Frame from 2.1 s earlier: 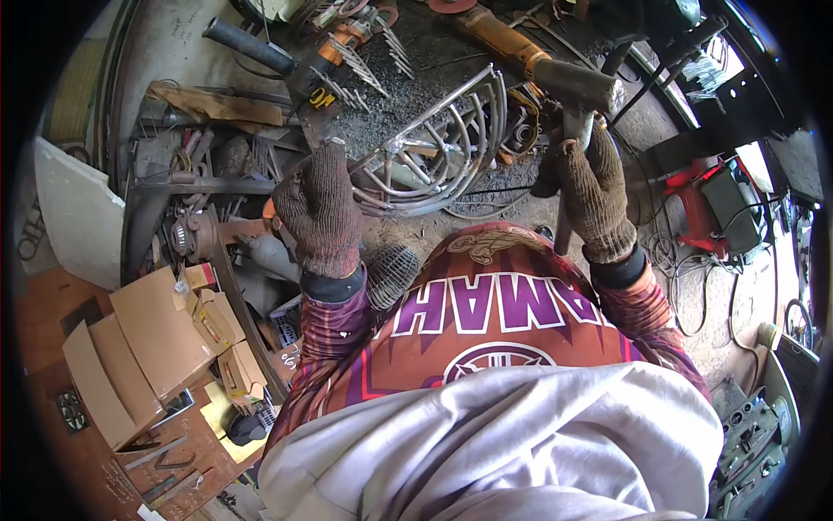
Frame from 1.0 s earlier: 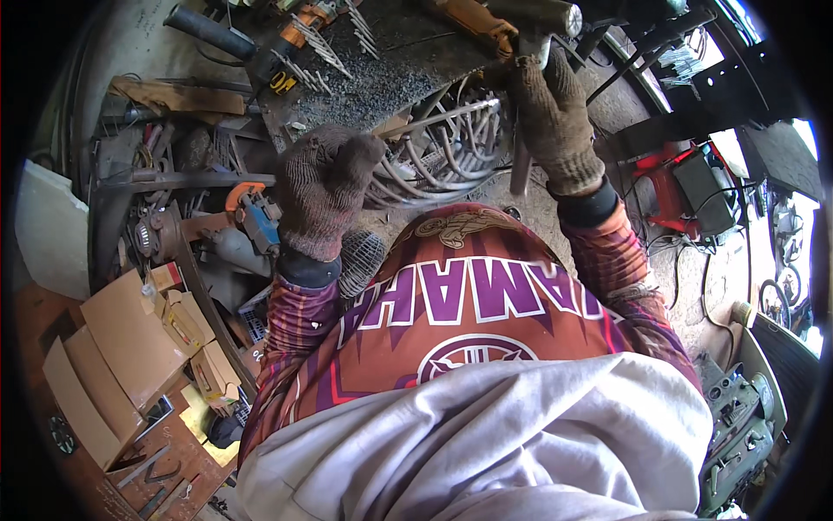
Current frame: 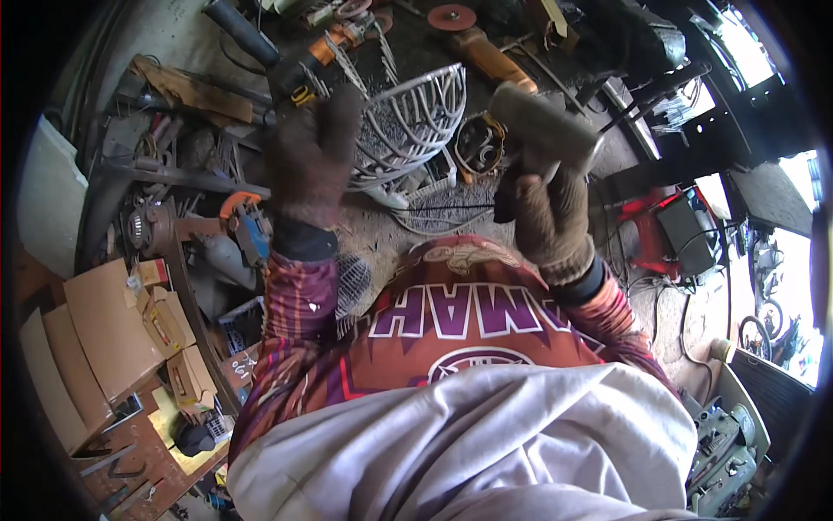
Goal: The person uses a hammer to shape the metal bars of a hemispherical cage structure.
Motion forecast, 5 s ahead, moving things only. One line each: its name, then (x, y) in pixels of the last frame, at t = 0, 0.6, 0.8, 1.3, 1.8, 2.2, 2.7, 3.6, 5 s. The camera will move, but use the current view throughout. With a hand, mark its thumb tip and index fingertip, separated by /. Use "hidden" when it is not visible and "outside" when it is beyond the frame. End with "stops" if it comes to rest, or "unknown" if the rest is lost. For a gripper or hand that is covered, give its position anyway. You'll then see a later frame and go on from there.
hemispherical metal bar cage: (406, 128) (417, 141) (421, 135) (413, 147) (411, 133) (408, 138) (400, 130) (426, 159) (442, 196)
steel hammer: (544, 133) (502, 134) (677, 233) (508, 140) (480, 108) (622, 171) (604, 173) (570, 121) (547, 111)
left hand: (352, 99)/(339, 119) (365, 102)/(352, 117) (370, 98)/(355, 118) (362, 113)/(348, 108) (370, 100)/(348, 119) (363, 99)/(347, 111) (343, 101)/(327, 110) (329, 146)/(327, 110) (379, 146)/(380, 159)
right hand: (524, 175)/(516, 134) (490, 183)/(501, 145) (548, 203)/(543, 158) (484, 186)/(487, 156) (473, 163)/(482, 135) (493, 181)/(501, 145) (470, 173)/(477, 133) (553, 152)/(542, 137) (531, 151)/(526, 125)

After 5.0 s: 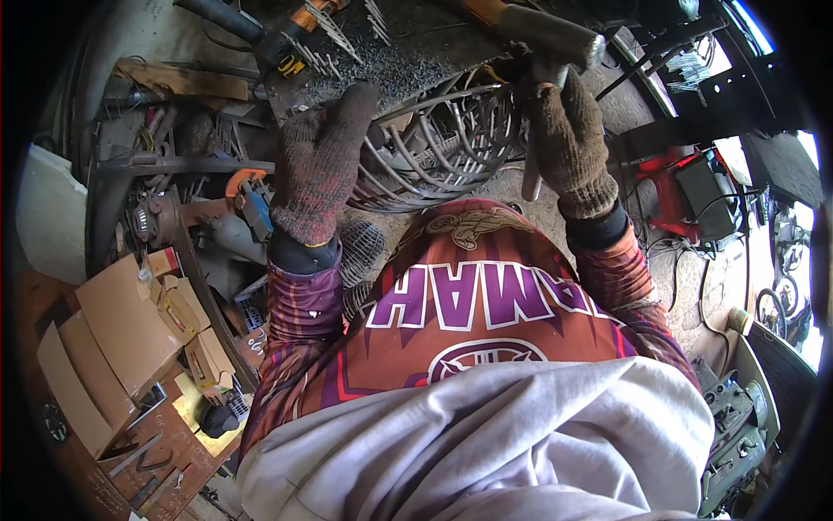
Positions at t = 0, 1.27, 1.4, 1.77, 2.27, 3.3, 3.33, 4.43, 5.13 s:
hemispherical metal bar cage: (436, 146) (479, 117) (469, 126) (480, 130) (482, 137) (464, 101) (463, 102) (463, 94) (452, 104)
steel hammer: (551, 44) (593, 53) (571, 40) (567, 43) (581, 41) (523, 98) (530, 100) (693, 197) (524, 93)
left hand: (359, 98)/(364, 112) (317, 99)/(328, 72) (337, 93)/(340, 82) (355, 100)/(366, 120) (377, 114)/(385, 129) (393, 91)/(385, 117) (393, 90)/(385, 117) (387, 79)/(381, 112) (373, 88)/(379, 104)
right hand: (536, 90)/(528, 62) (565, 72)/(552, 62) (550, 70)/(538, 65) (554, 78)/(547, 62) (567, 67)/(562, 58) (502, 143)/(517, 106) (507, 142)/(524, 106) (561, 148)/(557, 105) (508, 147)/(527, 114)

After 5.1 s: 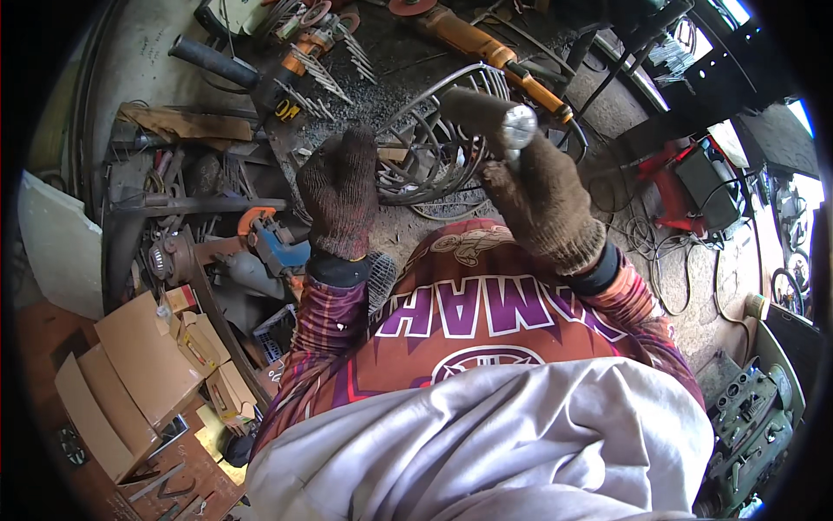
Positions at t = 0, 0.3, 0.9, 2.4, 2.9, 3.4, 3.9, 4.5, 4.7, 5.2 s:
hemispherical metal bar cage: (432, 141) (429, 143) (444, 144) (435, 142) (456, 146) (474, 139) (451, 137) (409, 125) (398, 131) (384, 122)
steel hammer: (495, 122) (482, 129) (593, 106) (561, 111) (584, 101) (611, 103) (584, 95) (527, 113) (464, 125) (482, 126)
left hand: (358, 134)/(366, 147) (360, 130)/(365, 138) (332, 150)/(341, 157) (329, 160)/(330, 156) (336, 157)/(351, 155) (366, 170)/(362, 146) (349, 155)/(352, 165) (318, 140)/(330, 161) (321, 140)/(330, 159) (313, 118)/(322, 138)
right hand: (485, 177)/(500, 142) (492, 183)/(499, 146) (573, 131)/(564, 116) (544, 155)/(534, 126) (569, 127)/(557, 115) (585, 117)/(575, 105) (563, 114)/(565, 86) (479, 178)/(483, 138) (447, 187)/(461, 140) (457, 171)/(471, 137)

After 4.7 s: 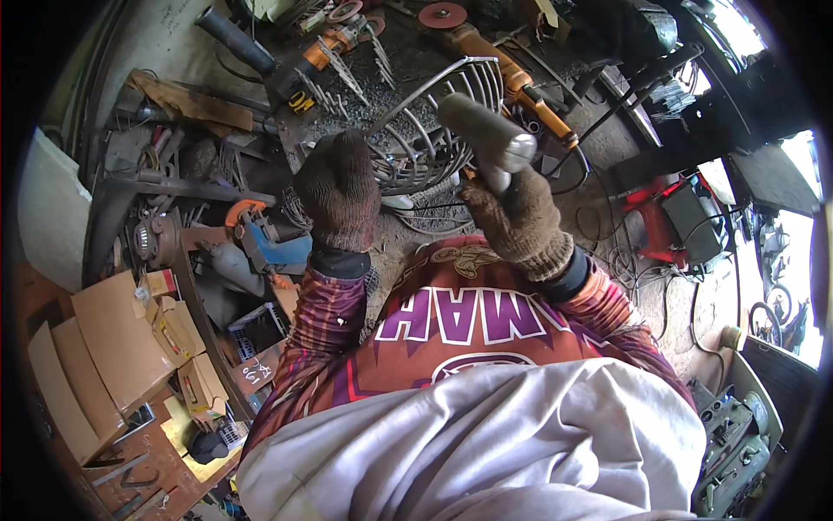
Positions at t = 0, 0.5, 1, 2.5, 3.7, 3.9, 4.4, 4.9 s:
hemispherical metal bar cage: (427, 133) (414, 122) (422, 131) (435, 141) (420, 145) (423, 142) (424, 140) (450, 147)
steel hammer: (488, 137) (504, 141) (516, 117) (569, 117) (489, 141) (537, 129) (529, 130) (582, 109)
left hand: (354, 129)/(354, 150) (348, 106)/(348, 129) (347, 119)/(351, 142) (323, 137)/(332, 141) (325, 137)/(328, 140) (326, 139)/(327, 143) (324, 148)/(315, 132) (328, 143)/(330, 128)
right hand: (466, 192)/(482, 150) (475, 179)/(492, 150) (476, 185)/(496, 146) (536, 167)/(530, 148) (474, 207)/(489, 166) (495, 208)/(503, 164) (507, 192)/(516, 159) (557, 149)/(547, 136)

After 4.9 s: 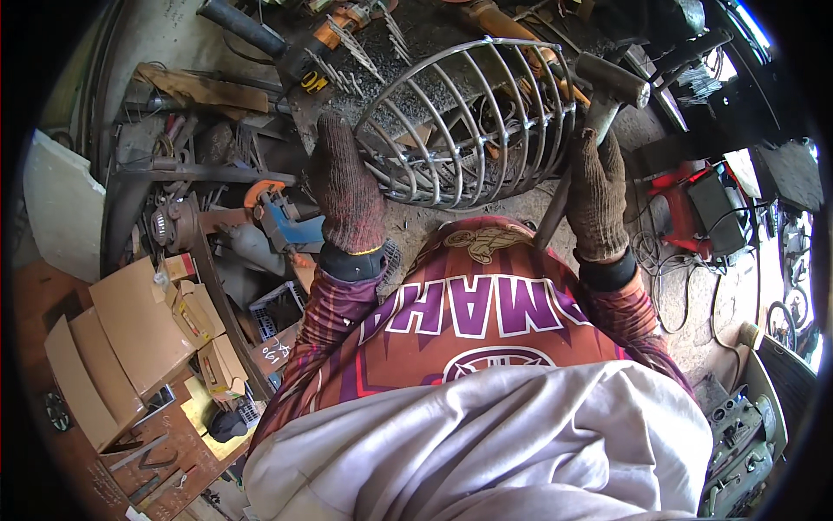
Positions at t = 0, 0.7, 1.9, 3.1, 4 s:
hemispherical metal bar cage: (469, 126) (502, 131) (548, 144) (594, 154) (523, 175)
steel hammer: (609, 89) (652, 102) (658, 124) (695, 162) (636, 164)
left hand: (338, 126)/(340, 110) (384, 139)/(394, 128) (475, 108)/(480, 88) (538, 114)/(532, 126) (442, 153)/(443, 155)
right hand: (583, 130)/(572, 116) (610, 129)/(604, 107) (609, 143)/(611, 137) (658, 173)/(658, 156) (597, 185)/(595, 167)

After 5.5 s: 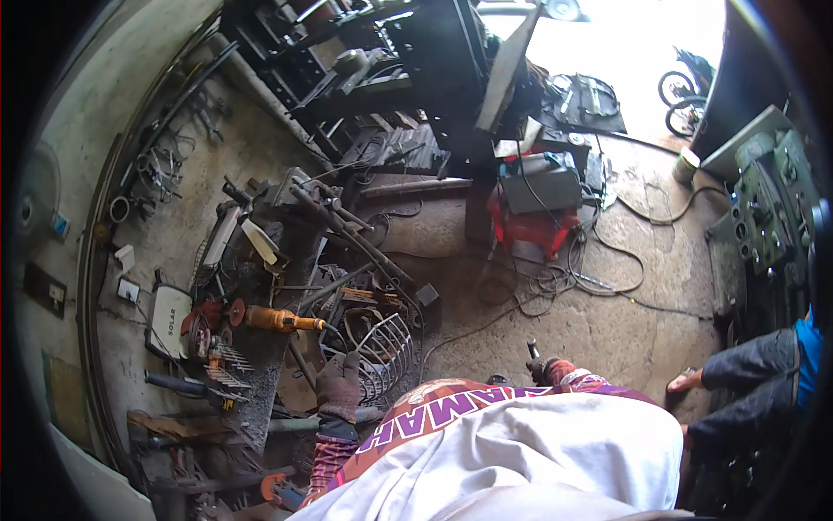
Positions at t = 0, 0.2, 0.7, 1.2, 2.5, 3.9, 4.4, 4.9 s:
hemispherical metal bar cage: (383, 357) (377, 368) (378, 376) (382, 381) (371, 355) (385, 346) stops
steel hammer: (532, 346) (542, 362) (529, 347) (526, 356) (536, 362) (466, 284) (415, 275) (435, 261)
left hand: (353, 355)/(348, 368) (351, 364)/(349, 376) (363, 377)/(361, 383) (371, 389)/(367, 392) (357, 375)/(358, 378) (342, 364)/(351, 369) (342, 374)/(350, 376) (348, 374)/(349, 365)
right hand: (523, 365)/(526, 371) (536, 375)/(541, 381) (528, 366)/(534, 371) (529, 369)/(535, 373) (529, 376)/(535, 379) (466, 317)/(469, 322) (416, 316)/(415, 310) (420, 300)/(420, 293)

